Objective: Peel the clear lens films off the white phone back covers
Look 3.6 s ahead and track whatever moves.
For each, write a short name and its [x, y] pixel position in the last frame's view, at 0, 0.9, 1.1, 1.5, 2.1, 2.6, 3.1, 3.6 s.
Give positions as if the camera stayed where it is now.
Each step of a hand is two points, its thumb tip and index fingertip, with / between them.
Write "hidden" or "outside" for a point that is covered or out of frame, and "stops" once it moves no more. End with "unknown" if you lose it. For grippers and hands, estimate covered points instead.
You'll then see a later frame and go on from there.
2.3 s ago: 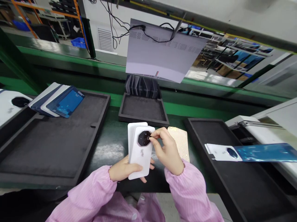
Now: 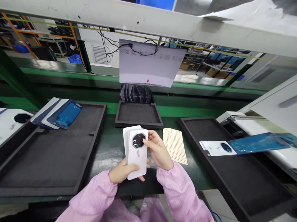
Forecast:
clear round lens film: [139, 141] [163, 153] [156, 137] [140, 131] [139, 127] [141, 129] [133, 138] [132, 137]
left hand: [141, 167]/[146, 159] [131, 153]/[144, 156] [132, 153]/[144, 156] [132, 153]/[144, 157] [132, 154]/[145, 159] [133, 154]/[145, 158] stops
right hand: [145, 138]/[146, 133] [173, 153]/[170, 146] [161, 132]/[161, 125] [141, 129]/[137, 132] [139, 124]/[136, 127] [140, 127]/[141, 128] [135, 133]/[134, 135] [133, 134]/[131, 136]

